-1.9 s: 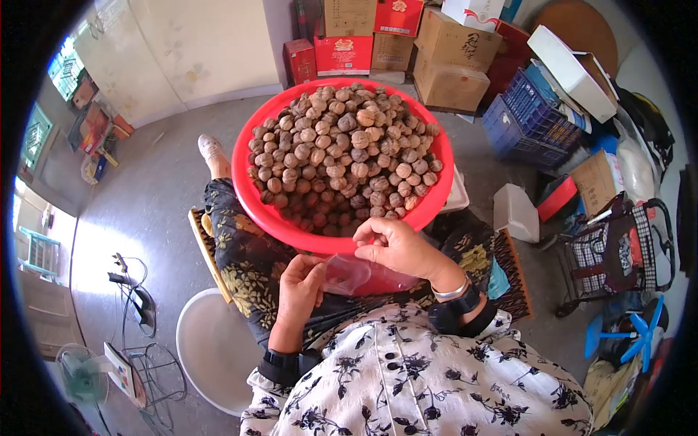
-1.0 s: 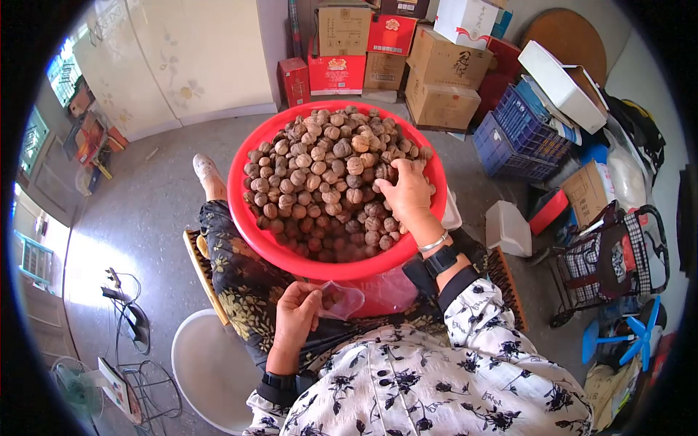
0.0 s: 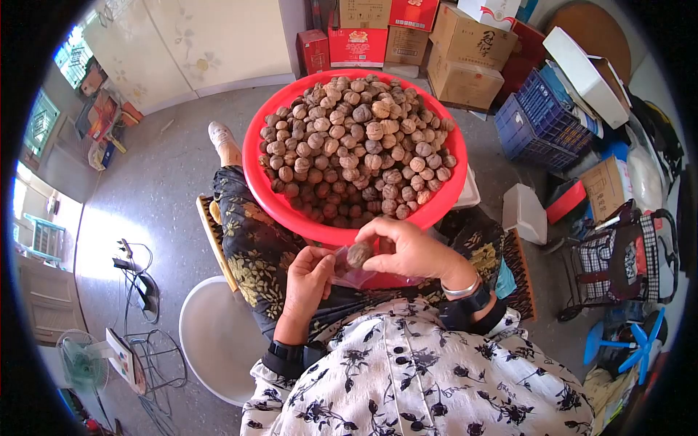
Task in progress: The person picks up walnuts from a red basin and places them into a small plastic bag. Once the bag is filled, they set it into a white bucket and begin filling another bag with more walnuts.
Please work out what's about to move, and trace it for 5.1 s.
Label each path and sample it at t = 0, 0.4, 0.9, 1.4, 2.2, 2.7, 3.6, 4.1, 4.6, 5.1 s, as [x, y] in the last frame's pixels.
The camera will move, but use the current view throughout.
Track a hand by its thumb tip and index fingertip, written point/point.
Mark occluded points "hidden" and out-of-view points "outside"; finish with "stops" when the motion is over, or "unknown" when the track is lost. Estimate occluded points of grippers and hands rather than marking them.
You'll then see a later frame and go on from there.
brown walnut: [359, 254] [341, 268] [341, 269] [341, 269] [341, 268] hidden hidden hidden hidden hidden
brown walnut: [374, 131] [374, 131] [374, 131] [377, 130] [390, 178] hidden hidden hidden hidden hidden
brown walnut: hidden hidden hidden hidden hidden hidden hidden [378, 164] [383, 182] [350, 244]
left hand: [331, 256]/[332, 257] [329, 257]/[330, 256] [329, 257]/[330, 259] [329, 259]/[329, 261] [328, 257]/[329, 259] [327, 255]/[328, 257] [317, 256]/[318, 262] stops
right hand: [368, 263]/[361, 243] [370, 247]/[370, 234] [382, 180]/[395, 170] [376, 144]/[385, 122] [395, 176]/[384, 173] [358, 260]/[353, 244] [388, 190]/[392, 179] [371, 170]/[387, 159] [381, 183]/[386, 178] [353, 254]/[355, 241]

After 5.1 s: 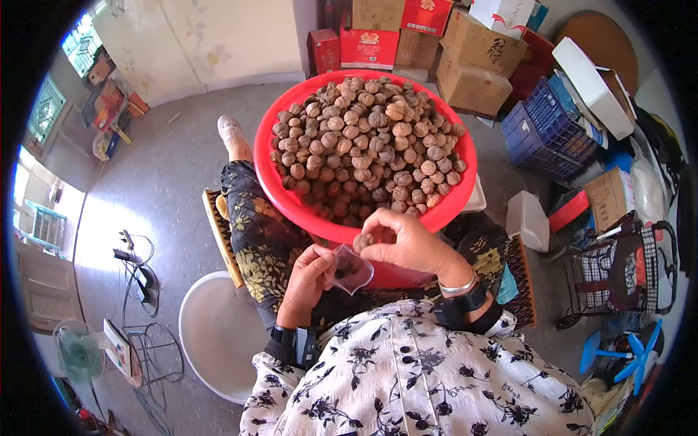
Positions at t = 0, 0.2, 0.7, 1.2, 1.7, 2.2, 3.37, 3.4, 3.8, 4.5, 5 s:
brown walnut: [363, 242] [353, 259] hidden hidden hidden hidden hidden hidden hidden hidden hidden
dark brown walnut: hidden hidden hidden hidden hidden [387, 152] [363, 229] [361, 233] hidden hidden hidden
brown walnut: hidden hidden hidden hidden hidden hidden hidden hidden hidden [390, 211] [376, 219]
right hand: [365, 252]/[367, 239] [362, 256]/[365, 241] [375, 222]/[380, 219] [367, 273]/[375, 271] [385, 238]/[390, 238] [385, 160]/[387, 139] [370, 233]/[367, 223] [368, 238]/[364, 228] [385, 219]/[385, 214] [389, 212]/[393, 202] [379, 223]/[376, 211]

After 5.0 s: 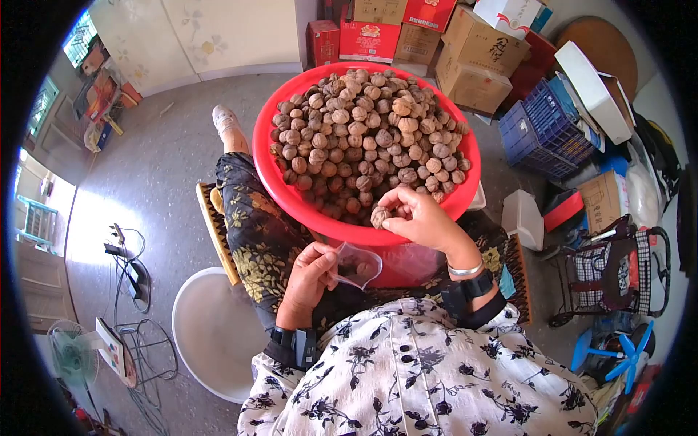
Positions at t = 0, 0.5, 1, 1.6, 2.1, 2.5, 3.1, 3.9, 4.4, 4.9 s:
brown walnut: hidden hidden hidden [379, 209] [358, 214] hidden hidden hidden hidden hidden
right hand: [383, 220]/[381, 208] [375, 252]/[369, 237] [388, 212]/[390, 203] [382, 210]/[380, 198] [377, 216]/[379, 210] [375, 211]/[374, 204] [363, 220]/[368, 208] [373, 239]/[373, 229] [367, 212]/[362, 201] [356, 220]/[352, 209]

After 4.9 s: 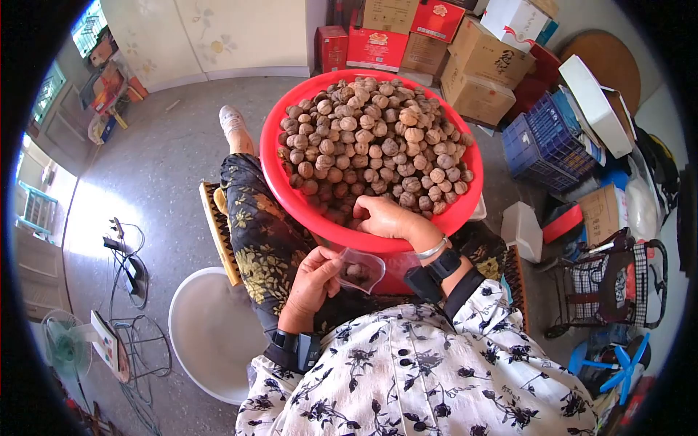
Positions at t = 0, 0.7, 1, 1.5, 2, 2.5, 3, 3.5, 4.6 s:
right hand: [359, 226]/[356, 215] [362, 227]/[360, 218] [371, 211]/[362, 204] [369, 246]/[363, 238] [371, 209]/[369, 199] [366, 216]/[365, 208] [371, 226]/[362, 213] [370, 225]/[366, 217] [351, 226]/[355, 216]

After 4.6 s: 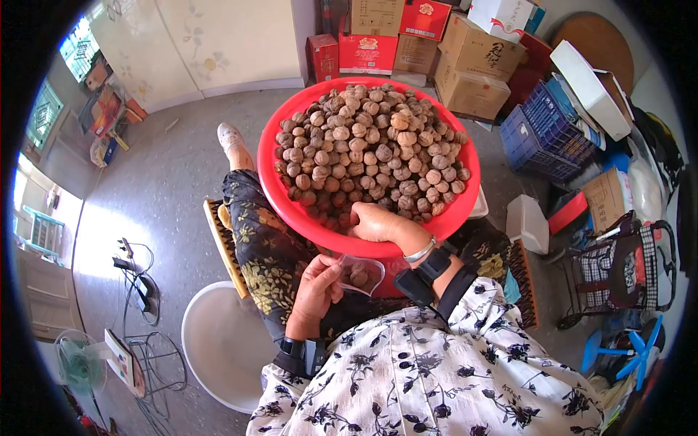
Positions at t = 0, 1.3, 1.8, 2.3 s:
right hand: [351, 233]/[354, 223] [403, 208]/[403, 205] [387, 223]/[380, 215] [380, 231]/[372, 226]

